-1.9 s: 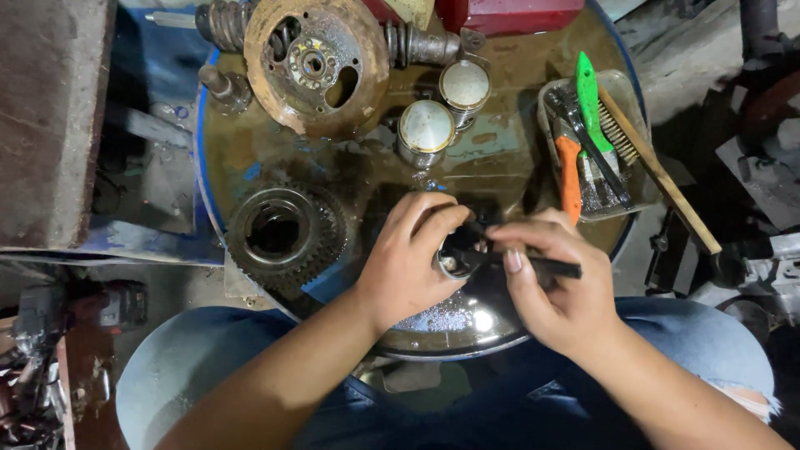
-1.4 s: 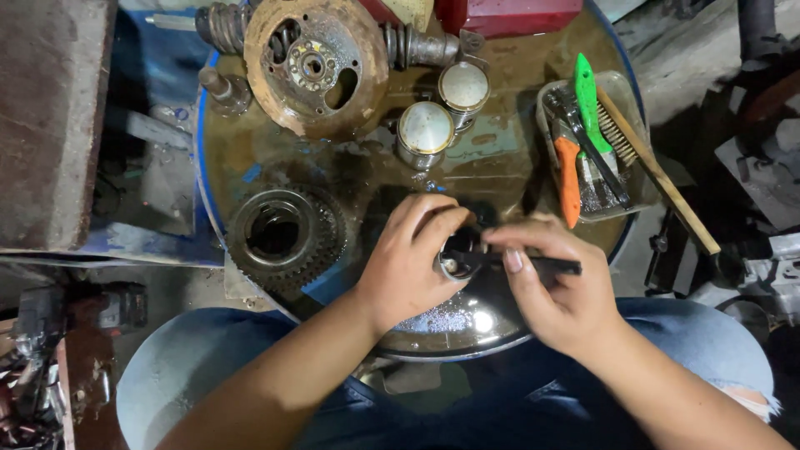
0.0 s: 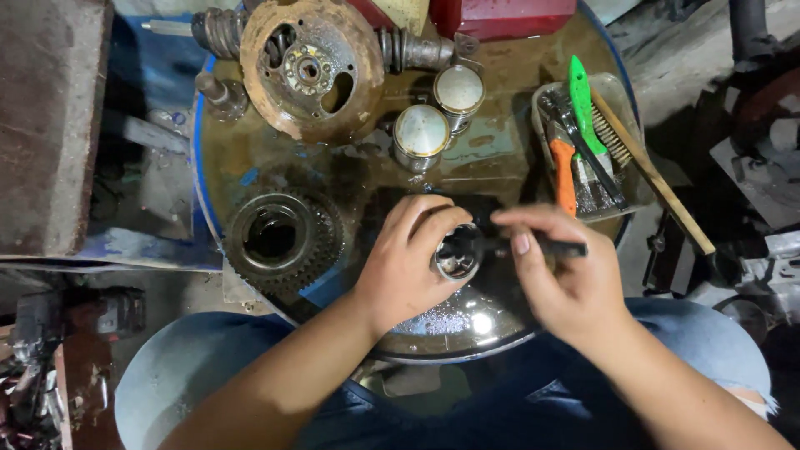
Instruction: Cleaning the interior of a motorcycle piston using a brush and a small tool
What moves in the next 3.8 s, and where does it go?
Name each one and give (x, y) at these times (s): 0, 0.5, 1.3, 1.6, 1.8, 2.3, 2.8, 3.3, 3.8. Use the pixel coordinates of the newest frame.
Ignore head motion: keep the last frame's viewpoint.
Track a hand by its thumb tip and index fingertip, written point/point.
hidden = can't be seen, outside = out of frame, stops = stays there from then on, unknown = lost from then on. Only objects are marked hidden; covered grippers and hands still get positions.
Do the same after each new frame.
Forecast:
silver motorcycle piston: (458, 252) (452, 250) (454, 254) (454, 255) (456, 254) (449, 245) (453, 246) (447, 242) (439, 233)
thin black cleaning brush: (522, 247) (516, 247) (517, 268) (520, 267) (537, 263) (506, 280) (515, 277) (515, 266) (503, 247)
left hand: (474, 251)/(469, 217) (471, 243)/(462, 212) (469, 246)/(467, 214) (464, 245)/(467, 214) (465, 245)/(465, 217) (457, 249)/(458, 208) (465, 249)/(460, 212) (466, 245)/(453, 210) (460, 239)/(441, 201)
right hand: (520, 232)/(496, 216) (518, 234)/(493, 222) (509, 260)/(489, 245) (512, 259)/(489, 243) (533, 255)/(511, 237) (484, 284)/(471, 275) (509, 299)/(506, 254) (523, 288)/(523, 229) (571, 245)/(564, 180)

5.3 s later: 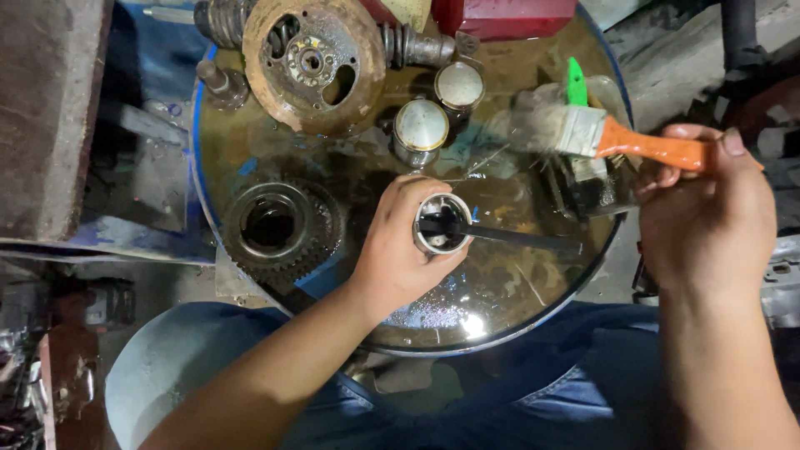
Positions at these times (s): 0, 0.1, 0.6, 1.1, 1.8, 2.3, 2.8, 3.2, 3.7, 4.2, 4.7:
orange-handled paintbrush: (629, 143) (608, 161) (569, 219) (572, 229) (580, 216) (654, 131) (613, 137) (603, 147) (614, 140) (607, 136) (626, 124)
right hand: (729, 139)/(677, 136) (710, 149)/(655, 151) (679, 231)/(636, 203) (686, 253)/(635, 220) (694, 230)/(648, 205) (769, 141)/(716, 130) (640, 146)/(631, 140) (629, 148)/(618, 142) (645, 139)/(627, 133) (648, 132)/(623, 132) (710, 123)/(668, 127)

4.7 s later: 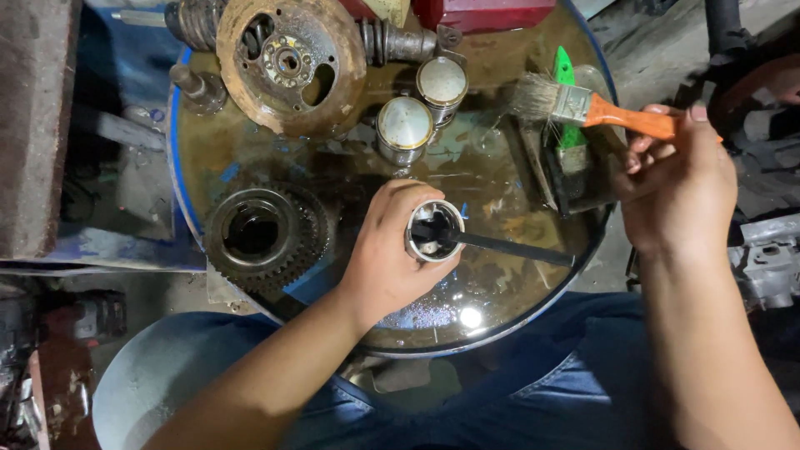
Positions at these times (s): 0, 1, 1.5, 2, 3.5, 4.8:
orange-handled paintbrush: (610, 114) (567, 217) (559, 226) (548, 233) (593, 126) (616, 134)
right hand: (695, 109)/(653, 114) (696, 231)/(648, 201) (677, 241)/(625, 214) (647, 248)/(599, 221) (644, 117)/(621, 117) (709, 111)/(658, 126)

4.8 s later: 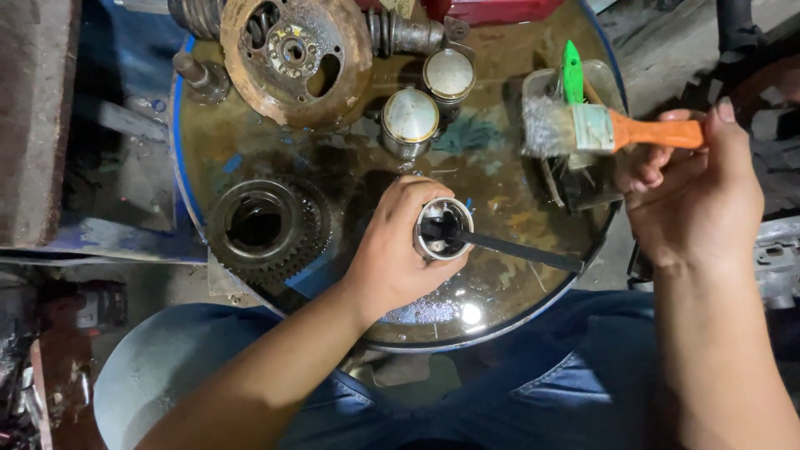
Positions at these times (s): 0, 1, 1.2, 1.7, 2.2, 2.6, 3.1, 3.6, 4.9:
orange-handled paintbrush: (625, 130) (597, 232) (596, 233) (596, 231) (585, 237) (577, 238) (559, 240) (559, 243) (547, 153)
right hand: (721, 107)/(668, 122) (725, 269)/(682, 223) (719, 269)/(673, 225) (716, 263)/(661, 222) (701, 274)/(637, 234) (697, 273)/(627, 233) (659, 270)/(603, 231) (656, 274)/(600, 234) (537, 214)/(554, 162)

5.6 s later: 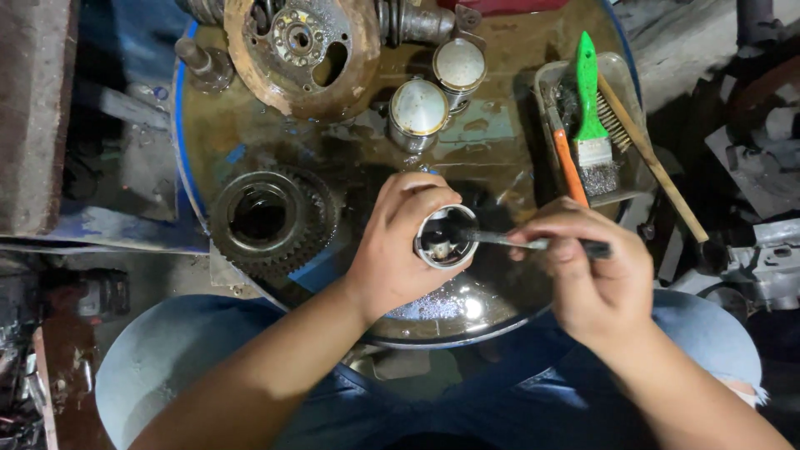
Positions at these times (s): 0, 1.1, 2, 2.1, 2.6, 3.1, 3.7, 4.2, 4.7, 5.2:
silver motorcycle piston: (446, 238) (444, 222) (443, 227) (441, 231) (438, 228) (442, 224) (439, 220) (437, 220) (440, 220) (449, 217)
thin black cleaning brush: (520, 241) (501, 241) (531, 240) (502, 247) (531, 219) (502, 217) (537, 195) (491, 214) (523, 206) (506, 218)
left hand: (470, 241)/(457, 200) (448, 218)/(447, 184) (457, 247)/(448, 197) (455, 252)/(444, 205) (451, 258)/(440, 208) (457, 255)/(441, 199) (450, 248)/(439, 190) (450, 248)/(438, 190) (453, 246)/(436, 193) (460, 238)/(447, 189)
right hand: (556, 244)/(526, 232) (501, 238)/(485, 234) (561, 245)/(525, 231) (514, 254)/(486, 248) (569, 206)/(539, 211) (527, 203)/(507, 206) (580, 175)/(552, 178) (512, 192)/(487, 206) (557, 192)/(527, 194) (525, 212)/(499, 208)

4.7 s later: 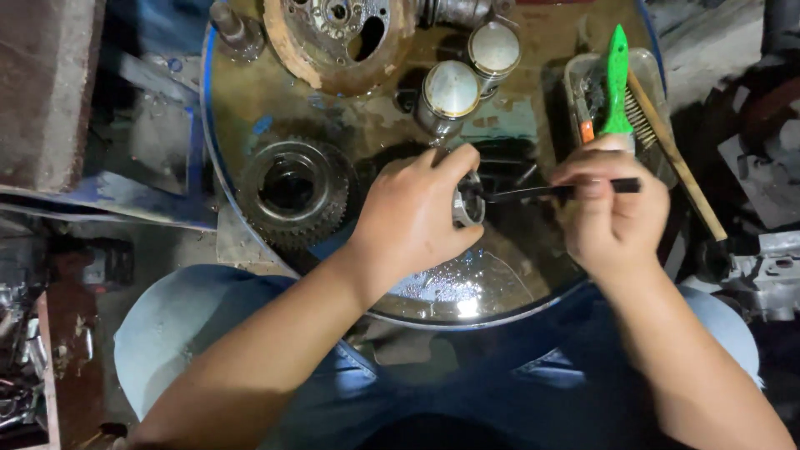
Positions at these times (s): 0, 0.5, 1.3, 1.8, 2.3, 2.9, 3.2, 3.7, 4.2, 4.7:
thin black cleaning brush: (556, 190) (537, 201) (572, 213) (583, 212) (546, 223) (543, 221) (567, 223) (541, 219) (587, 215) (537, 220)
left hand: (476, 230)/(465, 175) (484, 222)/(477, 171) (487, 227)/(479, 175) (490, 234)/(487, 177) (486, 241)/(483, 184) (484, 240)/(482, 183) (483, 236)/(481, 182) (482, 240)/(480, 187) (480, 231)/(478, 177) (480, 240)/(475, 186)
right hand: (594, 177)/(558, 180) (559, 195)/(528, 193) (596, 210)/(562, 208) (625, 215)/(596, 197) (564, 221)/(543, 216) (566, 221)/(530, 213) (601, 216)/(566, 216) (563, 214)/(530, 211) (635, 213)/(582, 196) (560, 217)/(519, 213)

